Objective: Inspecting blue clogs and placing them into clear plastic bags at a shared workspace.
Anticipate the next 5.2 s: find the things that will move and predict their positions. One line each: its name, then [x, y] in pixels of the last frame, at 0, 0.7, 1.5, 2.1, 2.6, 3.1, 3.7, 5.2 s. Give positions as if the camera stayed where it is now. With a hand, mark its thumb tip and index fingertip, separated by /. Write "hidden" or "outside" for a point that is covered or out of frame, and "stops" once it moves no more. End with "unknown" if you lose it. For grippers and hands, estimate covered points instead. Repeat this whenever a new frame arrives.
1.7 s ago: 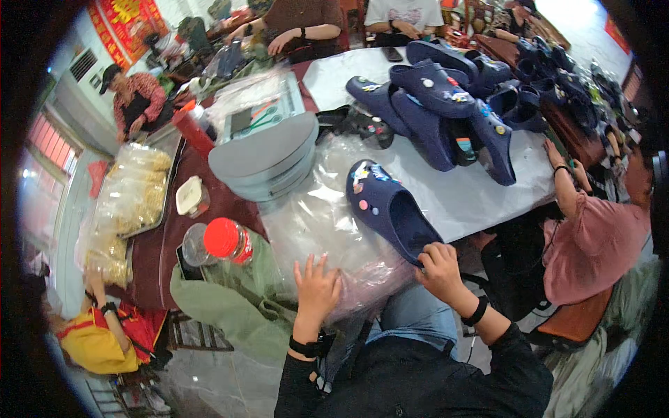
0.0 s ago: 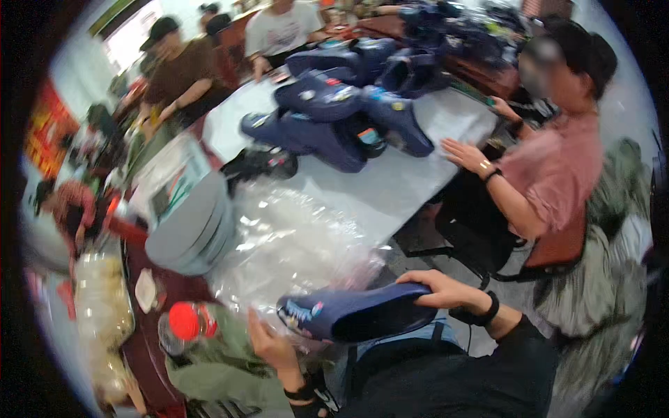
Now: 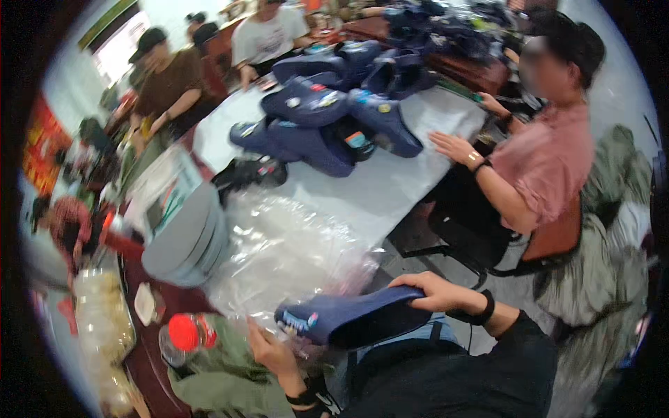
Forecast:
navy clog with pink and white charms: [353, 318] [339, 323] [325, 311] [307, 299] [325, 292] [318, 282] [309, 256] [283, 263]
clear plastic bag: [293, 263] [296, 265] [300, 260] [304, 264] [307, 257] [298, 253] [293, 234] [290, 241]
left hand: [265, 327]/[254, 316] [255, 329]/[240, 321] [275, 322]/[270, 311] [276, 329]/[274, 319] [296, 325]/[273, 318] [285, 320]/[262, 308] [317, 307]/[306, 281] [303, 304]/[289, 283]
right hand: [415, 303]/[396, 286] [399, 322]/[385, 298] [391, 327]/[384, 300] [367, 319]/[359, 289] [386, 316]/[384, 285] [375, 310]/[373, 282] [371, 284]/[370, 261] [327, 314]/[327, 275]

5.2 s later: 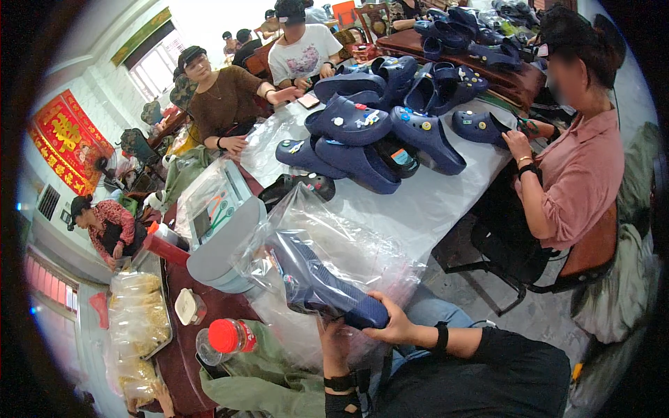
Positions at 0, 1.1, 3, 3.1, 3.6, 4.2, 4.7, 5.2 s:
navy clog with pink and white charms: [322, 282] [318, 278] [323, 279] [323, 281] [305, 279] [313, 279] stops
left hand: [341, 321]/[327, 302] [341, 310]/[337, 298] [350, 307]/[346, 288] [346, 310]/[343, 290] unknown
right hand: [363, 331]/[365, 294] [379, 320]/[355, 286] [372, 324]/[374, 293] [368, 324]/[370, 292] [353, 331]/[344, 298] [380, 275]/[381, 250] [420, 209]/[413, 198] [371, 153]/[378, 129]

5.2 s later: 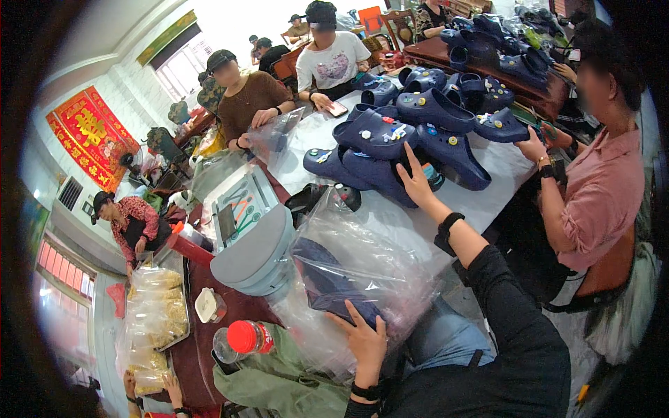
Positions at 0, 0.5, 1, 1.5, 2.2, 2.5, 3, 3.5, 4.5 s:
navy clog with pink and white charms: [334, 285] [332, 284] [331, 284] [327, 290] [322, 293] [321, 289] [323, 289] [321, 284] [315, 284]
navy clog with red and white charms: [375, 134] [374, 134] [407, 142] [404, 155] [479, 330] [447, 331] [434, 326] [429, 318] [394, 323]
left hand: [378, 318]/[343, 301] [376, 319]/[340, 303] [376, 320]/[342, 303] [379, 317]/[330, 313] [377, 313]/[328, 305] [379, 310]/[329, 304] [383, 318]/[333, 307] [380, 317]/[331, 301] [377, 323]/[339, 305]
right hand: [397, 166]/[404, 143] [391, 157]/[397, 142] [418, 159]/[448, 150] [437, 159]/[460, 149] [488, 290]/[468, 290] [438, 308]/[418, 313] [418, 318]/[401, 311] [416, 314]/[402, 301] [411, 293]/[388, 312]

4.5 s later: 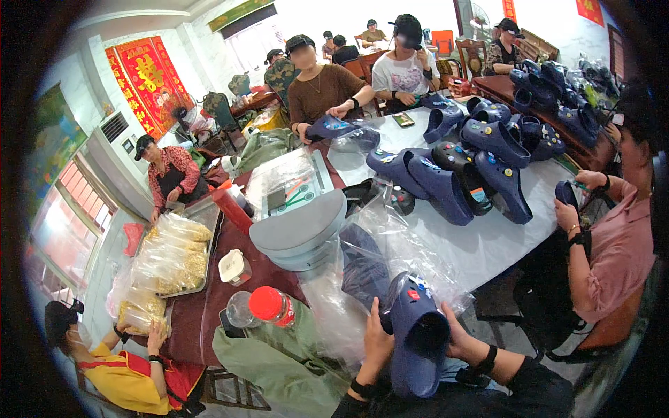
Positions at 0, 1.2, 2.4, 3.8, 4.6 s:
navy clog with red and white charms: [416, 329] [401, 328] [390, 329] [393, 332] [390, 302]
left hand: [403, 323]/[373, 296] [399, 364]/[379, 347] [382, 371]/[366, 352] [383, 372]/[367, 354] [386, 344]/[372, 329]
right hand: [442, 302]/[414, 316] [425, 312]/[430, 305] [437, 309]/[435, 309] [420, 309]/[420, 306] [435, 307]/[439, 305]

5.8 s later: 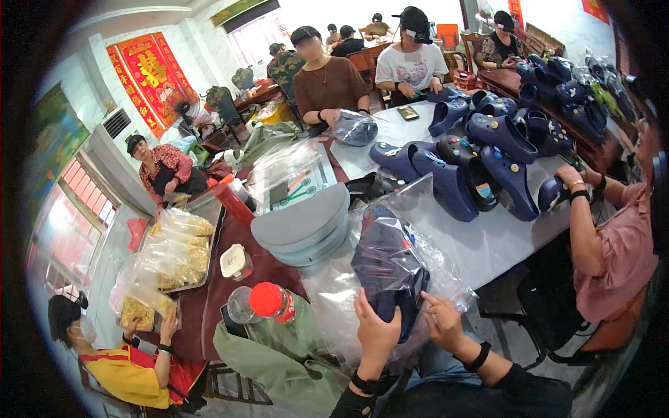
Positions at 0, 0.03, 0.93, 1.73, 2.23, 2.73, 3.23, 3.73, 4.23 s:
navy clog with pink and white charms: [372, 246] [372, 244] [375, 253] [385, 252] [371, 255] [372, 254] [370, 256] [377, 251] [377, 253]
navy clog with red and white charms: [395, 266] [395, 265] [413, 263] [426, 258] [408, 267] [406, 268] [403, 261] [406, 247] [402, 251]
left hand: [396, 307]/[360, 291] [398, 307]/[362, 290] [386, 304]/[371, 293] [393, 306]/[385, 299] [375, 309]/[383, 305] [389, 313]/[381, 303] [391, 315]/[389, 306] stops
right hand: [425, 314]/[430, 309] [425, 314]/[429, 308] [413, 327]/[424, 300] [432, 299]/[451, 271] [400, 333]/[419, 292] [407, 337]/[415, 282] [411, 325]/[411, 290] [411, 303]/[423, 277] [398, 325]/[413, 271]

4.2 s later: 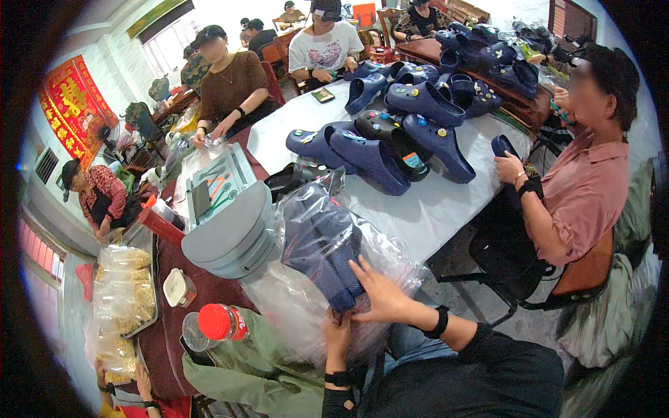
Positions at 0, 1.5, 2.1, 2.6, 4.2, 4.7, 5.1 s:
navy clog with pink and white charms: [311, 249] [308, 241] [310, 238] [311, 238] [311, 337] [278, 391] [260, 406]
navy clog with red and white charms: [339, 240] [340, 234] [339, 229] [337, 227] [304, 326] [270, 381] [256, 398]
clear plastic bag: [343, 251] [339, 247] [340, 244] [341, 243] [315, 323] [275, 383] [259, 401]
left hand: [349, 309]/[344, 301] [350, 310]/[343, 300] [351, 308]/[342, 297] [341, 302]/[351, 297] [277, 361]/[283, 355] outside outside
right hand: [355, 317]/[355, 259] [367, 292]/[350, 260] [364, 285]/[357, 251] [367, 308]/[337, 284] [370, 361]/[365, 291] [328, 395]/[291, 349] [289, 410]/[257, 378]

